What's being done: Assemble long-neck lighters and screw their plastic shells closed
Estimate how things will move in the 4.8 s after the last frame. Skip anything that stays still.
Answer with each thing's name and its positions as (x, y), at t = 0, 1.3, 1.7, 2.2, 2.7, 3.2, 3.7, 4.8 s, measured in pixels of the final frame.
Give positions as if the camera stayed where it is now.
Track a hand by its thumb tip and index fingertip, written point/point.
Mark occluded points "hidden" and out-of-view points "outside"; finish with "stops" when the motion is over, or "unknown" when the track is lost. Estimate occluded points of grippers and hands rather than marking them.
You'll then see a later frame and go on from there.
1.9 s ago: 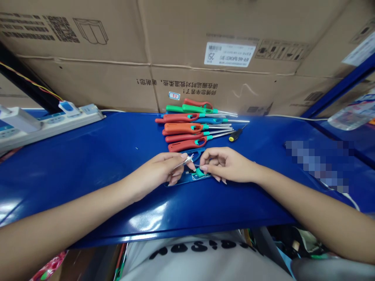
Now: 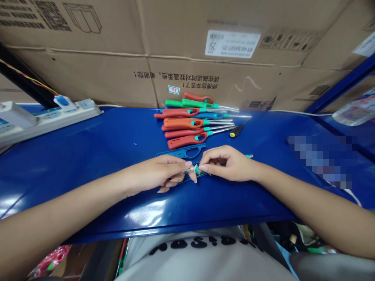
clear plastic fuel tank: (185, 170) (188, 169) (189, 168) (190, 166) (189, 166) (189, 166) (190, 166) (190, 195)
left hand: (201, 164)/(196, 182) (200, 164)/(198, 182) (199, 163)/(196, 180) (200, 165)/(198, 177) (199, 163)/(197, 178) (201, 162)/(198, 178) (202, 161)/(198, 176) (189, 165)/(183, 172)
right hand: (200, 170)/(202, 174) (200, 171)/(199, 174) (199, 169)/(200, 172) (202, 162)/(203, 165) (202, 168)/(204, 170) (201, 164)/(204, 166) (201, 159)/(202, 163) (204, 148)/(201, 150)

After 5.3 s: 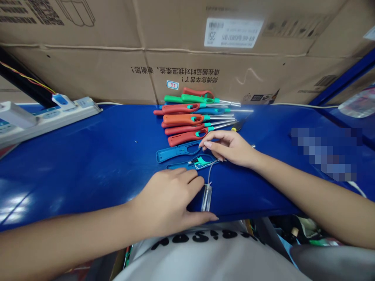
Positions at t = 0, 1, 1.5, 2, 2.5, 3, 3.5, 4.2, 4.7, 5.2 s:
clear plastic fuel tank: (206, 198) (184, 167) (186, 168) (188, 169) (190, 170) stops
left hand: (215, 214)/(193, 196) (183, 171)/(186, 167) (185, 171)/(189, 170) unknown
right hand: (204, 144)/(201, 146) (206, 143)/(202, 146) (205, 145)/(201, 148) (198, 165)/(198, 162) (198, 164)/(198, 161) (199, 164)/(199, 162) (199, 164)/(199, 161) (197, 165)/(199, 161) (207, 173)/(196, 166) (211, 178)/(198, 171)

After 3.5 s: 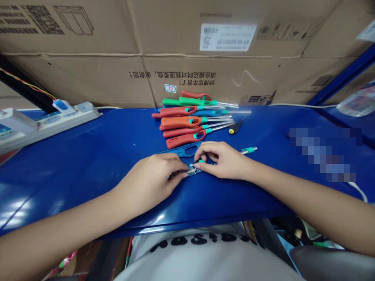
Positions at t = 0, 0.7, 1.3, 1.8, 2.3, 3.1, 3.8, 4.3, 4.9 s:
small turquoise neck collar: (250, 150) (248, 151) (243, 149) hidden hidden hidden hidden hidden hidden
left hand: (183, 173)/(190, 173) (184, 173)/(189, 175) (185, 174)/(188, 175) (185, 174)/(188, 175) (185, 173)/(188, 176) (185, 174)/(188, 176) (188, 177)/(204, 171) (187, 176)/(204, 169) (188, 177)/(201, 171)
right hand: (196, 166)/(196, 163) (194, 167)/(196, 163) (204, 175)/(193, 169) (208, 180)/(195, 173) (205, 182)/(191, 167) (211, 167)/(199, 157) (211, 166)/(211, 167) (211, 164)/(208, 163) (215, 161)/(210, 160)

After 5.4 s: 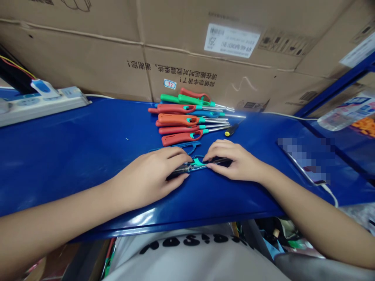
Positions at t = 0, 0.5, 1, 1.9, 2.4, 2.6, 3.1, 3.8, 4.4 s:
blue long-neck lighter body: (198, 164) (197, 163) (197, 163) (195, 166) (195, 167) (196, 166) (195, 167) (195, 155) (199, 155)
blue plastic shell cover: (177, 148) (178, 151) (188, 144) (190, 162) (190, 163) (190, 163) (189, 164) (189, 155) (192, 156)
left hand: (186, 171)/(192, 163) (155, 158)/(165, 153) (176, 151)/(183, 136) (178, 172)/(180, 165) (178, 174)/(178, 167) (178, 173)/(178, 166) (178, 175)/(179, 167) (181, 159)/(180, 155) (185, 167)/(184, 154)
right hand: (209, 165)/(205, 164) (204, 149)/(194, 152) (209, 138)/(207, 135) (203, 170)/(195, 157) (202, 173)/(194, 159) (202, 173)/(194, 158) (202, 172)/(194, 158) (204, 161)/(202, 156) (208, 162)/(198, 152)

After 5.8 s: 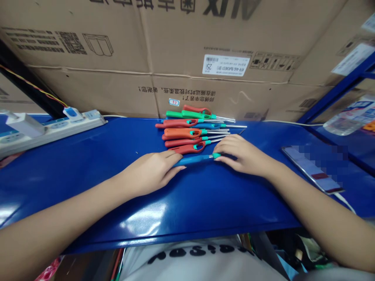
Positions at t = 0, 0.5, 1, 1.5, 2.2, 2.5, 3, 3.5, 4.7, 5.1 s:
blue long-neck lighter body: (195, 159) (195, 166) (195, 168) (197, 171) (206, 171) (206, 177) (201, 178) (200, 177) (216, 171) (216, 171)
blue plastic shell cover: (188, 161) (187, 167) (187, 169) (188, 171) (195, 171) (195, 178) (192, 179) (191, 178) (205, 172) (206, 171)
black and yellow screwdriver: (233, 140) (233, 140) (233, 140) (233, 140) (235, 142) (247, 114) (146, 133) (149, 132) (218, 131) (209, 146)
tiny silver screw: (137, 151) (137, 151) (137, 151) (137, 151) (137, 151) (137, 151) (137, 151) (138, 151) (189, 167) (196, 185)
small turquoise neck collar: (217, 155) (211, 164) (210, 167) (213, 168) (221, 167) (220, 171) hidden hidden (231, 167) hidden
left hand: (183, 168)/(181, 163) (188, 174)/(184, 175) (188, 176)/(184, 179) (187, 178)/(190, 161) (179, 178)/(184, 170) (177, 187)/(182, 181) (184, 190)/(188, 179) (186, 187)/(189, 176) (192, 170)/(192, 170) (198, 187)/(198, 189)
right hand: (217, 159)/(214, 158) (209, 166)/(209, 164) (209, 168)/(209, 168) (212, 172)/(217, 168) (238, 147)/(230, 143) (239, 122)/(245, 113) (141, 134)/(147, 130) (148, 127)/(156, 122) (219, 114)/(217, 114) (207, 143)/(202, 132)

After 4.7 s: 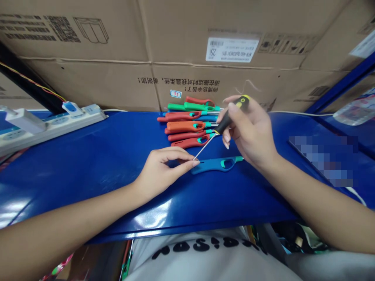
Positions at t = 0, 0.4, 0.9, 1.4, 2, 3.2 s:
black and yellow screwdriver: (226, 121) (217, 138) (224, 136) (209, 138) (212, 132) (209, 135)
tiny silver screw: (193, 161) (201, 178) (200, 174) (200, 175) (195, 167) (198, 172)
left hand: (198, 163)/(197, 164) (204, 181)/(204, 183) (204, 178)/(203, 179) (204, 180)/(201, 177) (196, 174)/(200, 160) (203, 180)/(208, 164)
right hand: (228, 103)/(225, 103) (216, 134)/(209, 122) (211, 146)/(227, 109) (204, 150)/(202, 108) (206, 144)/(212, 104) (209, 142)/(198, 111)

